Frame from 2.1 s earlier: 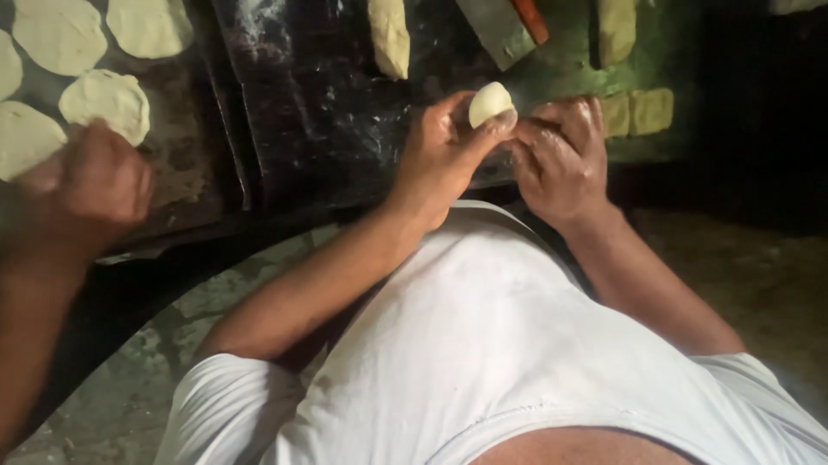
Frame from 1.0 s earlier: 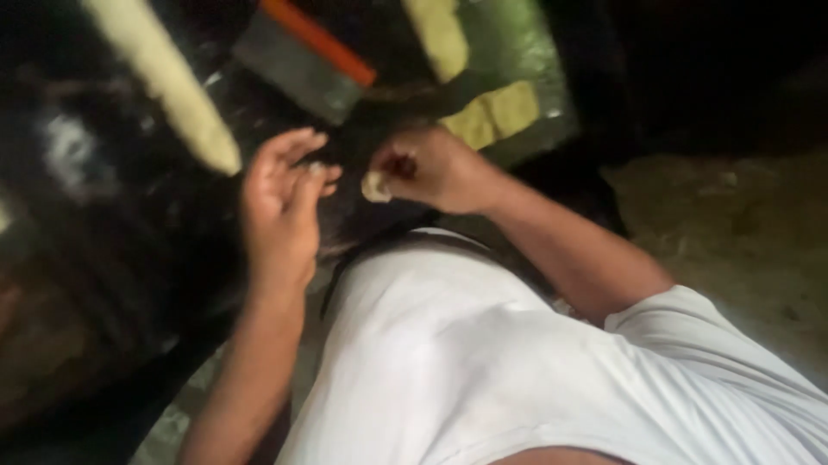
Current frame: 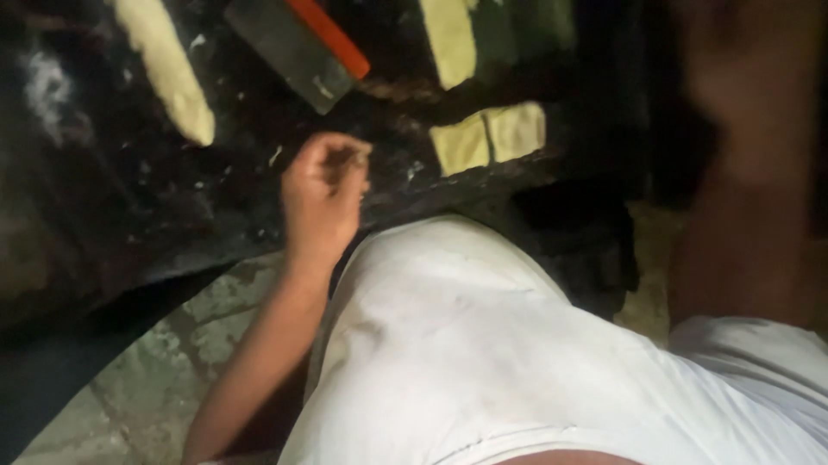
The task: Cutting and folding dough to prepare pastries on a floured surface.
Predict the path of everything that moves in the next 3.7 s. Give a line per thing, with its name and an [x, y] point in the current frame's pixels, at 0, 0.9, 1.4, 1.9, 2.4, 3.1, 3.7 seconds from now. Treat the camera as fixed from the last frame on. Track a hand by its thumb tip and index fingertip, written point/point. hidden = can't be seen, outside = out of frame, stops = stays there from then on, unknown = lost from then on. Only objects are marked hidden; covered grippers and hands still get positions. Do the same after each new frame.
square dough piece: [461, 145] [363, 177] [360, 187] [380, 203] [354, 180] [357, 171] [411, 172]
left hand: [360, 158]/[361, 149] [351, 165]/[372, 158] [378, 195]/[356, 179] [373, 189]/[350, 197] [362, 188]/[342, 195] [378, 162]/[392, 152] [373, 157]/[336, 92]
right hand: [633, 27]/[620, 21] [390, 201]/[381, 176] [392, 175]/[385, 157] [422, 195]/[419, 181] [390, 149]/[385, 126] [389, 194]/[382, 189] [430, 155]/[434, 137]

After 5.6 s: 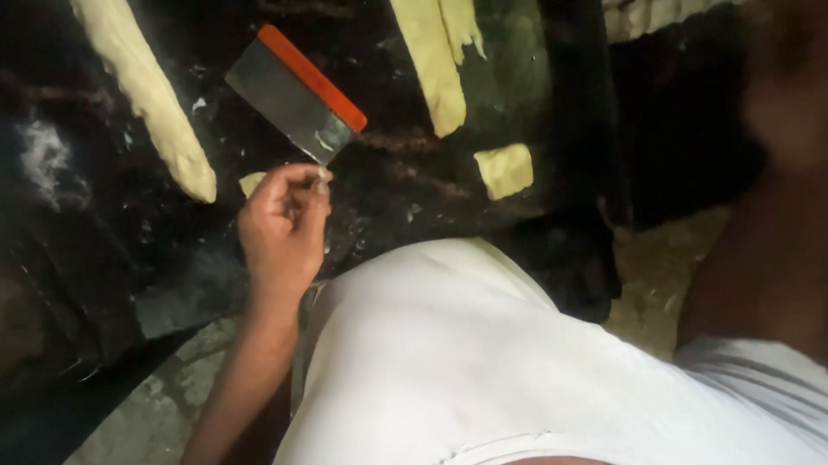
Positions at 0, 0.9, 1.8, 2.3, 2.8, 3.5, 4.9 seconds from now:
square dough piece: [505, 171] [350, 222] [327, 250] [313, 229] [326, 242] [330, 233] hidden
ragged dough scrap: hidden hidden hidden [338, 175] [263, 161] stops
left hand: [326, 186]/[325, 175] [349, 219]/[360, 211] [345, 253]/[313, 259] [328, 231]/[309, 241] [351, 225]/[349, 202] [350, 212]/[356, 200] [328, 179]/[331, 161]
right hand: [730, 64]/[715, 56] [375, 214]/[358, 187] [359, 229]/[354, 230] [379, 164]/[375, 133] [342, 217]/[335, 211] [340, 225]/[334, 212] [668, 2]/outside

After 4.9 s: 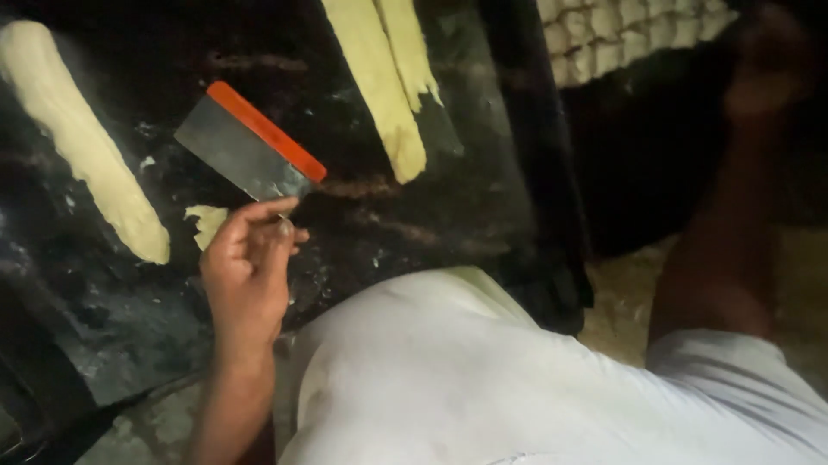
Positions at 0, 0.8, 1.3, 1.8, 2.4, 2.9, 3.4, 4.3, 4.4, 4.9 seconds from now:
long dough strip: [83, 142] [83, 142] [83, 142] [197, 116] [317, 259] [410, 190] [398, 202] [366, 206] [365, 205] [356, 205]
left hand: [283, 220]/[285, 202] [244, 231]/[252, 218] [256, 235]/[260, 228] [260, 260]/[255, 252] [282, 253]/[280, 219] [368, 234]/[362, 212] [346, 236]/[351, 224] [338, 240]/[315, 222] [332, 244]/[307, 225] [276, 262]/[262, 251]
right hand: [580, 40]/[591, 6] [535, 44]/[530, 19] [405, 59]/[388, 42] [185, 32]/[214, 22] [431, 218]/[430, 157] [481, 174]/[485, 137] [438, 204]/[449, 150] [368, 252]/[365, 196] [361, 258]/[358, 204] [298, 301]/[290, 234]

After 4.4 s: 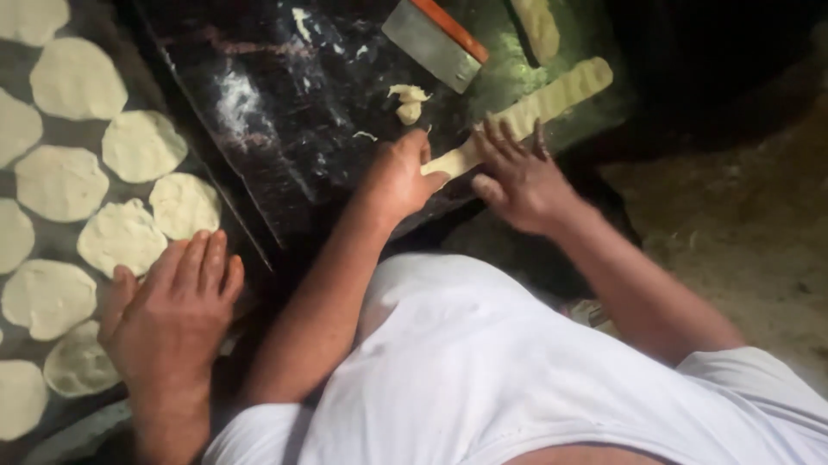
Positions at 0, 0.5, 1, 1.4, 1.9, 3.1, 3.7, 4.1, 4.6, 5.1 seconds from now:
long dough strip: [515, 121] [507, 121] [534, 109] [525, 119] [506, 143] [506, 143] hidden hidden hidden hidden
orange-handled dough scraper: [435, 41] [435, 41] [435, 41] [435, 41] [435, 41] [462, 173] [575, 123] [635, 81] [529, 38] [475, 75]
square dough piece: hidden hidden hidden hidden hidden hidden [393, 198] [393, 198] [398, 185] [453, 185]
left hand: [447, 177]/[424, 156] [398, 188]/[386, 176] [386, 155]/[380, 129] [401, 170]/[373, 135] [410, 231]/[368, 188] [405, 227]/[375, 212] [375, 225]/[363, 209] [355, 222]/[337, 206] [376, 204]/[361, 196] [427, 195]/[405, 185]
right hand: [471, 193]/[470, 140] [416, 227]/[411, 162] [392, 239]/[381, 168] [548, 115]/[578, 55] [533, 83]/[552, 27] [501, 129]/[492, 103] [560, 112]/[565, 72] [628, 82]/[643, 34] [529, 8]/[517, 15] [472, 179]/[446, 148]

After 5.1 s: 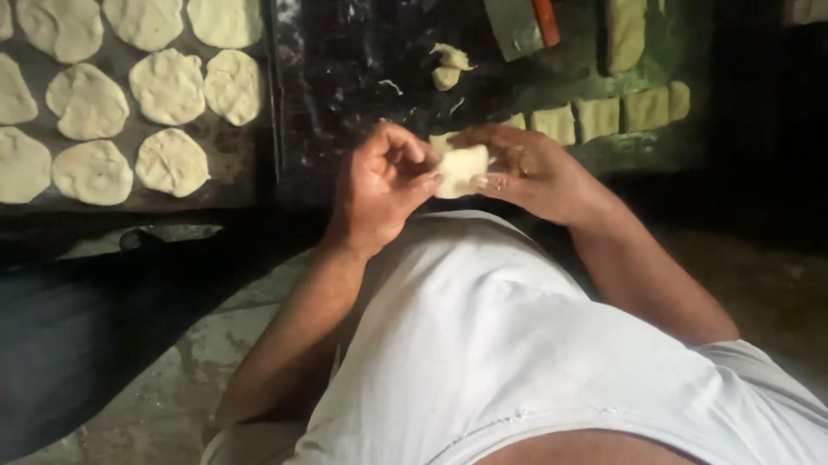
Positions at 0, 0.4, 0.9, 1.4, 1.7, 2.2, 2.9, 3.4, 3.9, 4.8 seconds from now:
square dough piece: [459, 171] [429, 134] [414, 140] [453, 152] [467, 148] [491, 155] [459, 151] [492, 151] [444, 76] [502, 130]
ragged dough scrap: [452, 57] [452, 57] [483, 89] hidden hidden hidden hidden hidden hidden hidden
left hand: [431, 175]/[411, 157] [423, 142]/[431, 125] [422, 148]/[425, 128] [462, 158]/[472, 145] [457, 141]/[476, 137] [479, 176]/[455, 178] [451, 166]/[430, 165] [481, 139]/[500, 138] [442, 75]/[445, 55] [497, 131]/[497, 118]
right hand: [482, 173]/[466, 133] [448, 154]/[444, 133] [512, 81]/[509, 74] [478, 143]/[479, 135] [465, 175]/[474, 155] [510, 152]/[513, 137] [482, 142]/[481, 112] [489, 183]/[514, 145] [492, 187]/[488, 174] [520, 124]/[522, 92]

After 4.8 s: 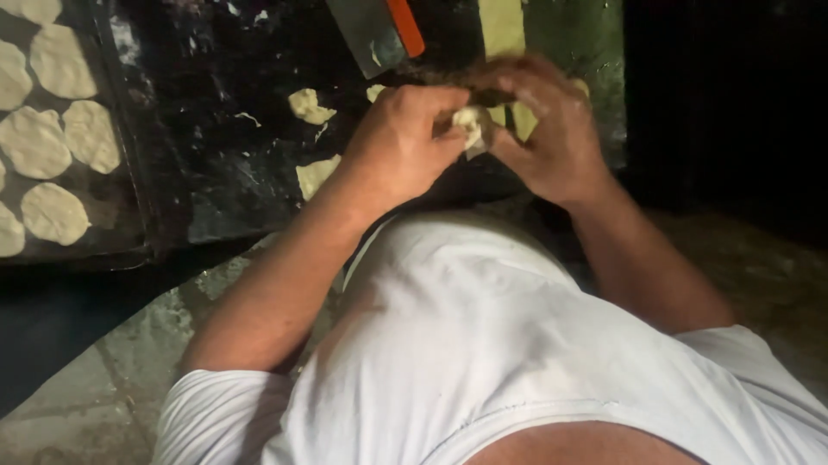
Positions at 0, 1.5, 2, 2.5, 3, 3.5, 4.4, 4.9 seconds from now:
square dough piece: [318, 177] [318, 177] [318, 177] [318, 177] [404, 165] [387, 84] [415, 125] [434, 122]
tiny dough bit: [376, 93] [376, 93] [376, 93] [376, 93] [447, 75] hidden hidden hidden
left hand: [468, 129]/[469, 115] [451, 74]/[455, 50] [341, 112]/[339, 93] [343, 143]/[333, 129] [406, 176]/[394, 155] [391, 97]/[384, 79] [415, 118]/[424, 107] [432, 144]/[412, 142]

